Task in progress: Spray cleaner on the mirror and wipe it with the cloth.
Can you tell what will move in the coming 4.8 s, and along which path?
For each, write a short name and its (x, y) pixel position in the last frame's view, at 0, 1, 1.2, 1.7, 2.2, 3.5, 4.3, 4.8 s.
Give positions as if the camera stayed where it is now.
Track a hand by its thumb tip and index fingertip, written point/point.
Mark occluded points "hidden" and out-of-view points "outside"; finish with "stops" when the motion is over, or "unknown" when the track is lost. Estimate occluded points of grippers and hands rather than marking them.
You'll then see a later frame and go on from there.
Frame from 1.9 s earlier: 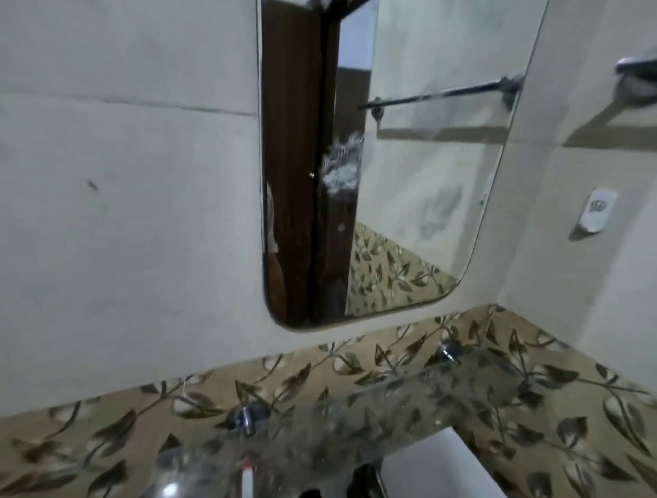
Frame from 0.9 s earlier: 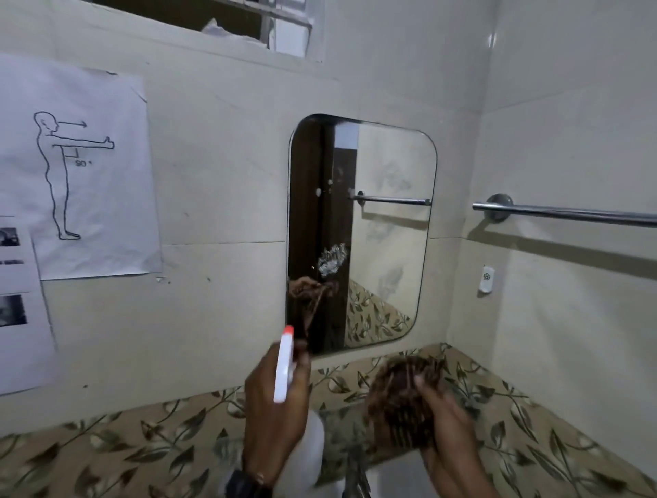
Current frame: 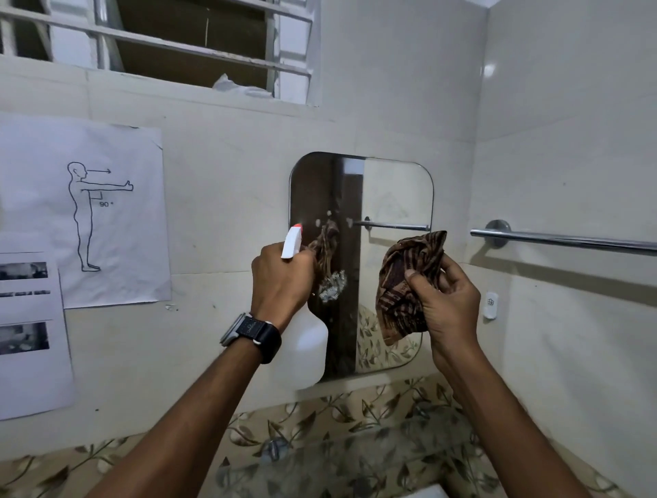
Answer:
white spray bottle with red nozzle: (299, 323) (340, 427) (329, 433) (365, 437) (269, 364) (264, 312) (268, 328) (281, 337)
dark brown striped cloth: (409, 284) (448, 337) (436, 343) (467, 344) (380, 200) (300, 185) (321, 215) (413, 250)
left hand: (308, 254)/(312, 265) (352, 360)/(362, 364) (340, 367)/(344, 364) (371, 376)/(376, 381) (280, 297)/(289, 282) (275, 270)/(281, 236) (275, 287)/(284, 255) (291, 296)/(298, 264)
right hand: (408, 273)/(423, 250) (447, 327)/(462, 308) (437, 332)/(451, 315) (469, 333)/(483, 320) (378, 211)/(387, 188) (299, 210)/(299, 175) (320, 237)/(322, 208) (415, 265)/(421, 240)

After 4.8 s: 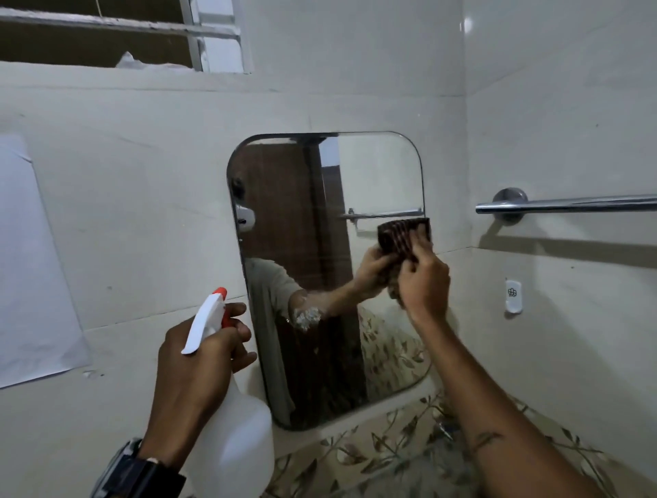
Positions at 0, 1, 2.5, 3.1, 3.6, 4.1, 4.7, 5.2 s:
white spray bottle with red nozzle: (226, 411) (212, 466) outside (171, 474) (181, 447) (205, 432) (230, 458) (207, 479)
dark brown striped cloth: (407, 242) (406, 293) (287, 403) (246, 266) (265, 157) (407, 172) (420, 331) (348, 389)
left hand: (238, 342)/(243, 295) (224, 388)/(227, 336) (179, 454)/(186, 408) (183, 414)/(203, 377) (205, 385)/(210, 353) (236, 379)/(230, 357) (239, 414)/(251, 373) (223, 425)/(235, 378)
right hand: (411, 261)/(415, 228) (400, 318)/(411, 285) (263, 439)/(275, 391) (226, 291)/(241, 252) (239, 169)/(256, 131) (387, 167)/(414, 145) (405, 336)/(428, 316) (326, 411)/(346, 377)

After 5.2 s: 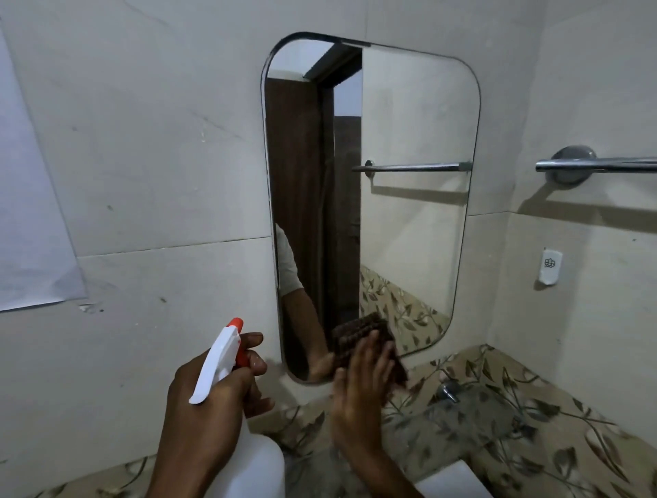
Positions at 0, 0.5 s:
white spray bottle with red nozzle: (240, 433) (211, 446)
dark brown striped cloth: (368, 347) (328, 348)
left hand: (253, 375)/(272, 325) (219, 393)/(244, 345)
right hand: (343, 367)/(365, 335) (346, 361)/(332, 329)

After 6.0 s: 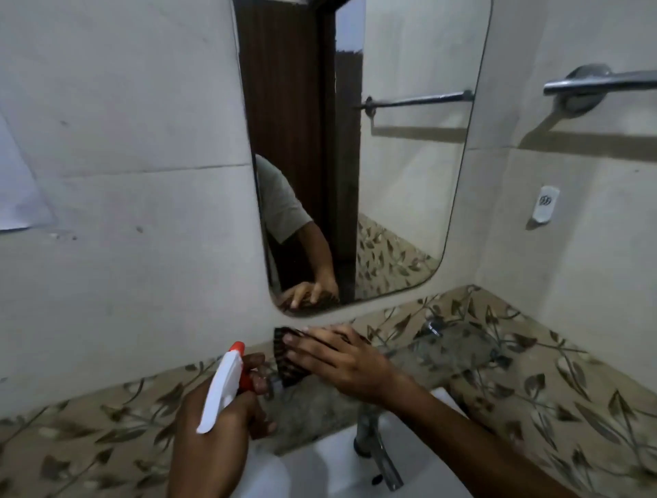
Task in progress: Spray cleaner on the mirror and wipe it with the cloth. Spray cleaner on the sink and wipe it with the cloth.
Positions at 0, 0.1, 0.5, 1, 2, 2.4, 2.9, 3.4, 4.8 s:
white spray bottle with red nozzle: hidden (245, 469) outside outside outside outside outside outside outside
dark brown striped cloth: (303, 352) (312, 394) (371, 461) (393, 485) outside (472, 338) (441, 334) (357, 371) (213, 490)
right hand: (316, 349)/(291, 337) (334, 415)/(305, 402) (377, 485)/(376, 446) outside/(397, 466) outside/(492, 476) (471, 346)/(474, 329) (441, 337)/(451, 320) (354, 380)/(359, 358) (228, 483)/(207, 473)

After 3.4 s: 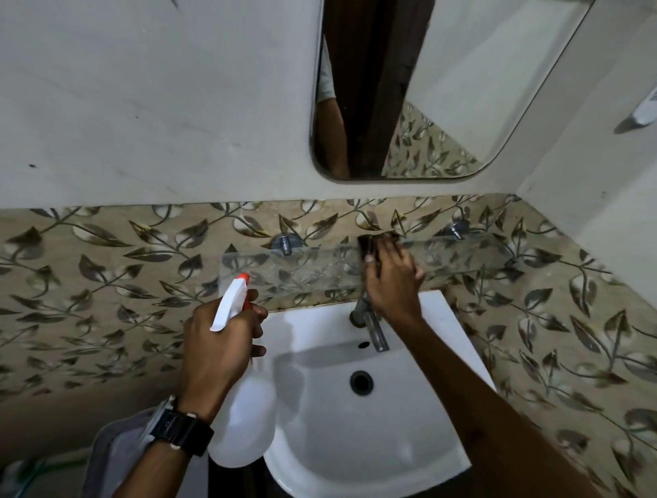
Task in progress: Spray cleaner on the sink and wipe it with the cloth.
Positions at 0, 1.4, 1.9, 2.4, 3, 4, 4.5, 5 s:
white spray bottle with red nozzle: (241, 382) (186, 421) (194, 410) (215, 399) (276, 381) (195, 400) (191, 401) (191, 406)
dark brown striped cloth: (376, 249) (235, 308) (216, 265) (309, 255) (459, 235) (242, 273) (281, 274) (256, 262)
left hand: (249, 321)/(268, 308) (210, 347)/(217, 338) (204, 341)/(222, 331) (237, 330)/(242, 331) (280, 320)/(296, 304) (208, 329)/(217, 312) (202, 334)/(216, 333) (209, 332)/(225, 326)
right hand: (372, 254)/(380, 239) (249, 306)/(231, 295) (206, 273)/(215, 256) (311, 266)/(317, 248) (463, 250)/(464, 238) (247, 287)/(246, 271) (289, 283)/(283, 269) (263, 273)/(256, 257)

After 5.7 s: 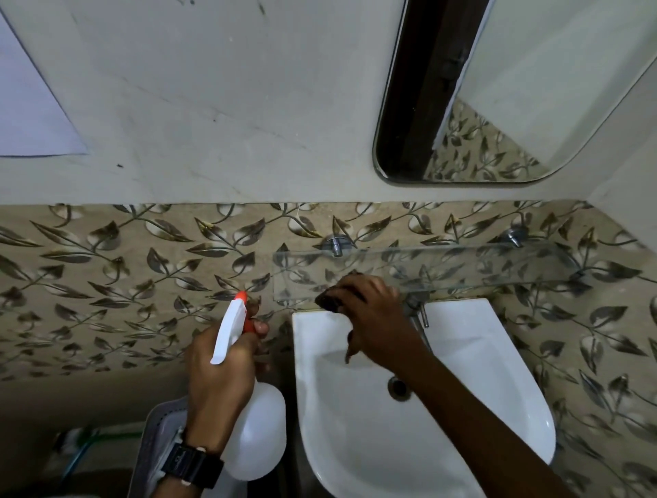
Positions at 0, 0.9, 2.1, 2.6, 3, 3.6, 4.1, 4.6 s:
white spray bottle with red nozzle: (247, 393) (345, 429) (319, 450) (406, 427) (439, 423) (350, 416) (279, 427) (266, 423)
dark brown striped cloth: (336, 301) (551, 283) (422, 425) (469, 441) (495, 455) (398, 403) (365, 316) (302, 329)
left hand: (247, 338)/(272, 324) (351, 367)/(381, 347) (338, 387)/(336, 407) (428, 382)/(432, 383) (466, 380)/(460, 386) (367, 364)/(374, 360) (286, 371)/(286, 392) (275, 378)/(282, 387)
right hand: (346, 360)/(329, 296) (561, 300)/(551, 284) (435, 400)/(425, 388) (477, 412)/(474, 399) (507, 433)/(504, 416) (401, 379)/(393, 367) (359, 328)/(370, 313) (312, 346)/(305, 324)

